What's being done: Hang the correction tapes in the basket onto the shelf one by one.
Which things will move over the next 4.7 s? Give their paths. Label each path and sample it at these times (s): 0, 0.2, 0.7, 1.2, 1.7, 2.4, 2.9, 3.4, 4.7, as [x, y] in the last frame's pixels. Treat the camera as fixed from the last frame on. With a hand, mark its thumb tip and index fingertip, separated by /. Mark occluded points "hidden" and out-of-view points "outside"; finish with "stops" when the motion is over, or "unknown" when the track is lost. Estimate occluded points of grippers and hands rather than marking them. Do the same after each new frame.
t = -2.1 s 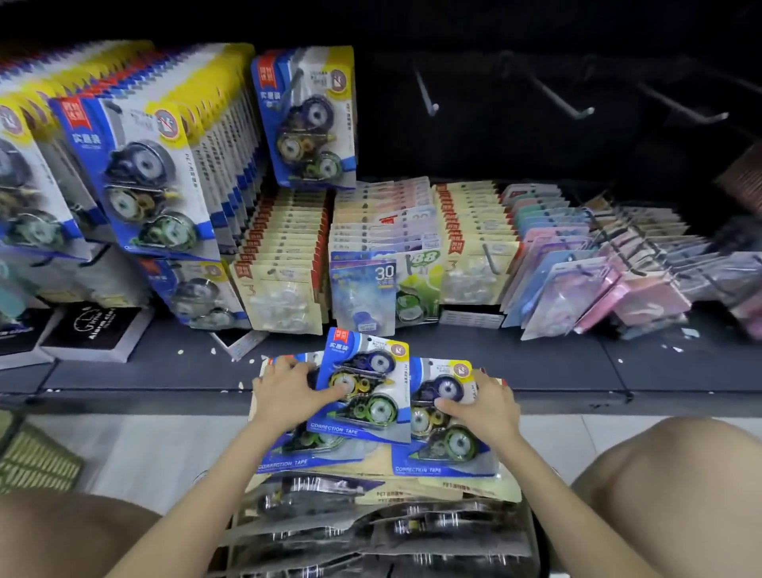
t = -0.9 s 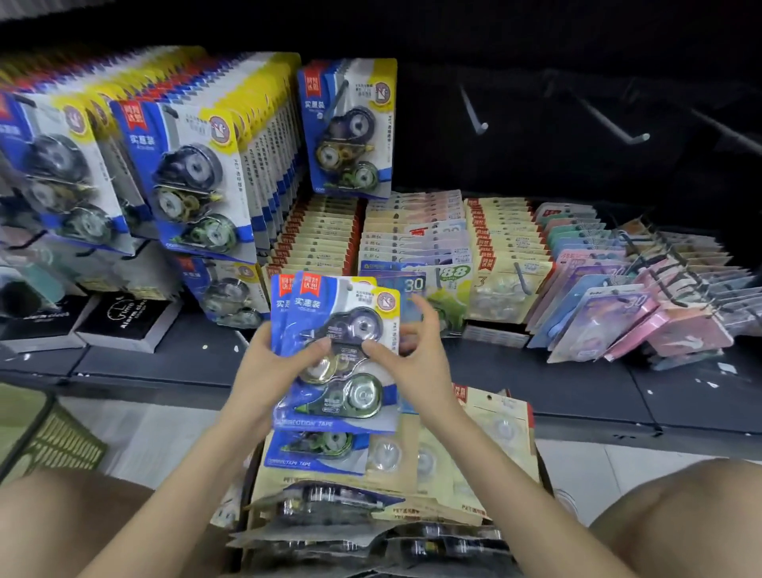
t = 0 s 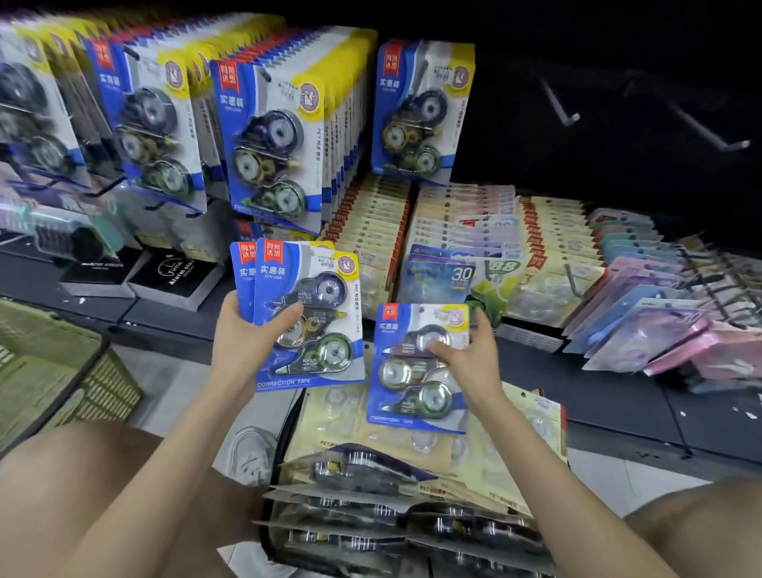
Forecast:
blue correction tape three-pack: [418, 367] [481, 314] [454, 151] [412, 122] [410, 110] outside outside outside hidden
blue correction tape three-pack: [310, 312] [314, 279] [284, 116] [260, 94] [283, 104] [299, 107] [381, 168] [423, 166] [413, 72]
blue correction tape three-pack: [246, 298] [249, 256] [197, 88] [165, 62] [198, 69] [202, 67] [282, 151] [246, 126] [345, 176]
left hand: [302, 306]/[273, 292] [309, 278]/[275, 257] [290, 120]/[232, 90] [263, 103]/[201, 65] [283, 118]/[227, 65] [286, 106]/[243, 58] [280, 127]/[277, 115] [217, 98]/[207, 91] [318, 162]/[323, 132]
right hand: [427, 342]/[458, 314] [487, 295]/[519, 257] [463, 159]/[506, 88] [436, 140]/[474, 66] [443, 117]/[467, 75] [426, 85]/[436, 91] [415, 149]/[425, 131] [442, 142]/[454, 106] [400, 148]/[402, 135]

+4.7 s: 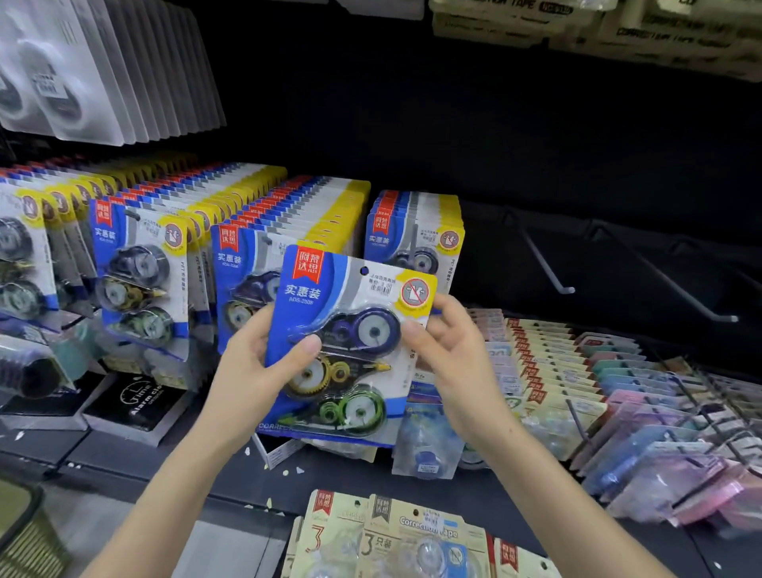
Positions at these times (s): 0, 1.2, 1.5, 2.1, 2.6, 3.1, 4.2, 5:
blue correction tape three-pack: [345, 346] [412, 303] [409, 275] stops
left hand: [319, 345]/[325, 311] [310, 313]/[296, 271] [309, 310]/[295, 269] [294, 369]/[287, 340] outside outside [405, 509]/[403, 507] outside
right hand: [403, 319]/[402, 298] [435, 279]/[456, 253] [431, 262]/[445, 248] [491, 430]/[502, 426] outside outside [546, 562]/[540, 568] [498, 528]/[500, 545]

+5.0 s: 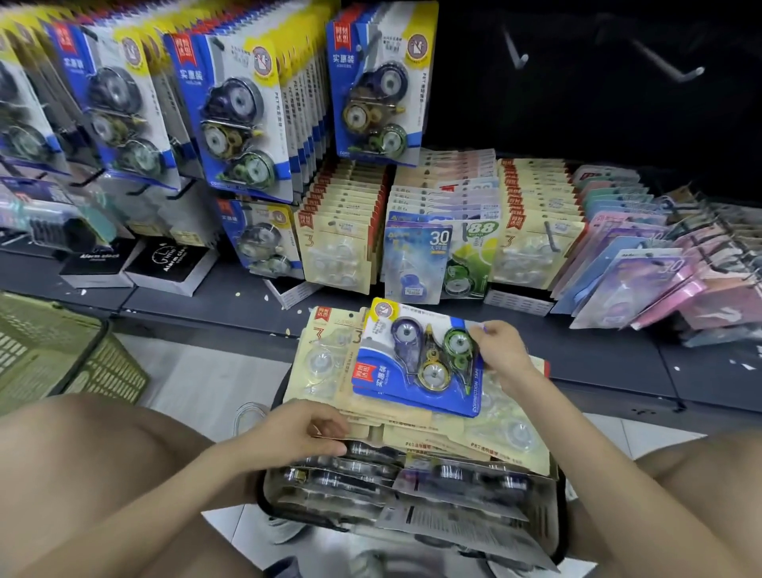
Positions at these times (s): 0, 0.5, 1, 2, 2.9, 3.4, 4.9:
blue correction tape three-pack: hidden hidden hidden hidden [402, 346] [358, 323] [223, 116]
blue correction tape three-pack: [419, 358] [414, 363] [414, 363] [418, 362] [462, 337] [419, 310] [380, 118]
blue correction tape three-pack: [351, 450] [345, 425] [422, 273] [277, 284] [323, 311] [327, 285] [105, 56]
left hand: [357, 459]/[361, 435] [341, 402]/[338, 422] [331, 270]/[295, 226] [275, 286]/[265, 268] [324, 307]/[306, 288] [357, 295]/[347, 281] [158, 81]/[110, 60]
right hand: [468, 326]/[470, 340] [403, 369]/[411, 343] [445, 306]/[459, 274] [414, 364]/[421, 326] [464, 339]/[477, 313] [422, 305]/[438, 294] [401, 95]/[410, 90]

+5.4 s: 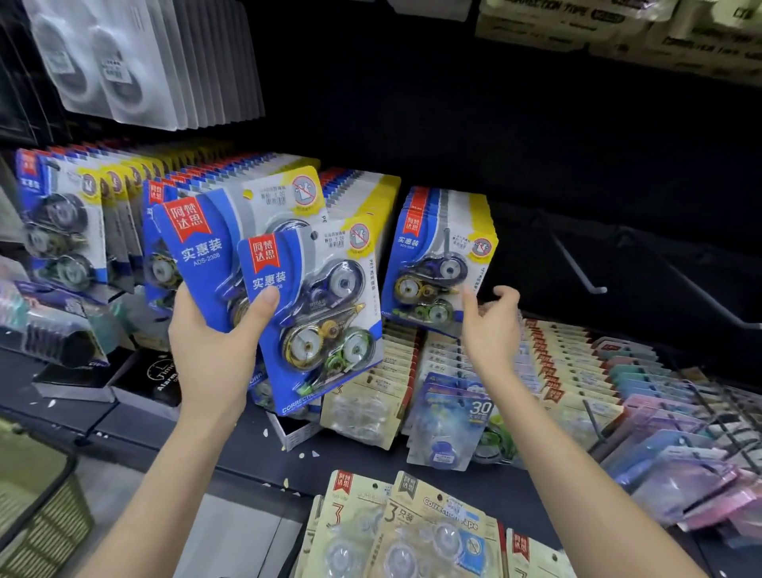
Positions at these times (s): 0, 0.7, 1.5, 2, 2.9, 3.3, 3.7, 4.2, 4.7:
blue correction tape three-pack: [316, 312] [444, 342] [440, 309] [440, 281] [446, 235] hidden hidden hidden hidden
blue correction tape three-pack: [232, 250] [285, 296] [292, 291] [316, 298] [453, 325] [437, 286] stops
left hand: [278, 288]/[234, 262] [287, 290]/[258, 268] [299, 292]/[268, 267] [330, 304]/[293, 272] [351, 301]/[331, 252] [351, 299]/[330, 253] [348, 302]/[331, 253] [372, 483]/[355, 483] outside/[373, 555]
right hand: [464, 284]/[488, 290] [462, 314]/[477, 307] [458, 285]/[470, 282] [447, 296]/[476, 288] [464, 301]/[476, 285] [449, 282]/[462, 285] [464, 294]/[497, 299] outside outside

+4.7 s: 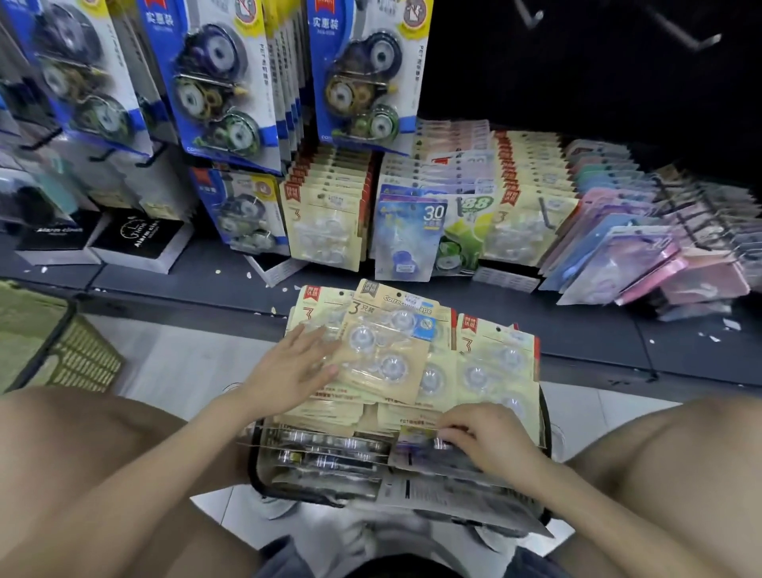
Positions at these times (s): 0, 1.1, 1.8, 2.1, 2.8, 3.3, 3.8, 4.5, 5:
blue correction tape three-pack: [446, 455] [324, 330] [345, 333] [335, 333] [221, 308] [187, 301] [179, 257] [204, 254] [169, 168]
blue correction tape three-pack: [327, 441] [340, 458] [439, 337] [405, 339] [298, 317] [271, 309] [269, 268] [285, 272] [265, 231]
blue correction tape three-pack: hidden hidden hidden hidden [322, 443] [302, 442] [408, 357] [415, 367] [437, 257]
left hand: [336, 368]/[340, 338] [304, 310]/[292, 289] [341, 299]/[332, 280] [343, 296]/[342, 287] [260, 290]/[236, 273] [225, 282]/[200, 263] [219, 239]/[191, 217] [246, 240]/[217, 221] [224, 183]/[183, 153]
right hand: [436, 426]/[433, 432] [403, 490]/[395, 467] [476, 286]/[466, 285] [443, 294]/[435, 296] [326, 430]/[334, 416] [306, 424]/[314, 437] [438, 299]/[440, 328] [424, 354]/[439, 348] [465, 257]/[474, 230]

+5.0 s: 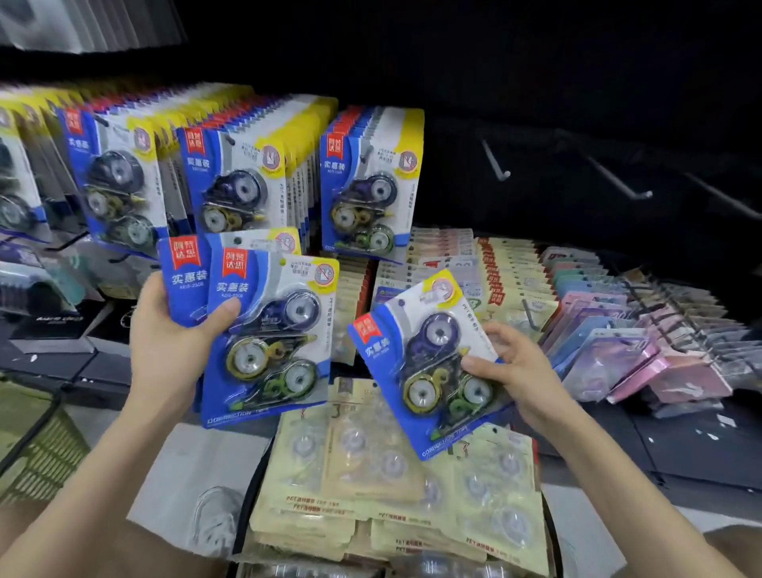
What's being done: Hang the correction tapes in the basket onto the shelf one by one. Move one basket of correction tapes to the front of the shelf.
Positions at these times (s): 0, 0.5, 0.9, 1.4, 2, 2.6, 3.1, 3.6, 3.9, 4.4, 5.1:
blue correction tape three-pack: [193, 292] [138, 172] [141, 162] [154, 173] [201, 200] [237, 229] [197, 217] [212, 217] [288, 243] [360, 229] [365, 217]
blue correction tape three-pack: [269, 337] [239, 217] [237, 214] [248, 226] [290, 260] [368, 226] [371, 230] [363, 211] [363, 211] [363, 211] hidden
blue correction tape three-pack: [431, 364] [388, 223] [374, 217] [368, 203] [367, 168] [367, 168] hidden hidden hidden hidden hidden
left hand: [238, 298]/[206, 276] [191, 177]/[137, 154] [193, 175]/[142, 153] [206, 187]/[160, 157] [238, 208]/[224, 190] [192, 184]/[188, 170] [153, 175]/[145, 164] [164, 176]/[155, 161] [239, 200]/[240, 186] [256, 195]/[247, 172] [278, 204]/[269, 177]
right hand: [458, 363]/[465, 337] [414, 217]/[429, 199] [398, 223]/[405, 210] [387, 216]/[412, 221] [338, 220]/[343, 230] [397, 170]/[397, 176] [405, 177]/[409, 183] [401, 185]/[426, 182] [321, 198]/[323, 194] [393, 168]/[384, 169] [399, 173]/[396, 195]

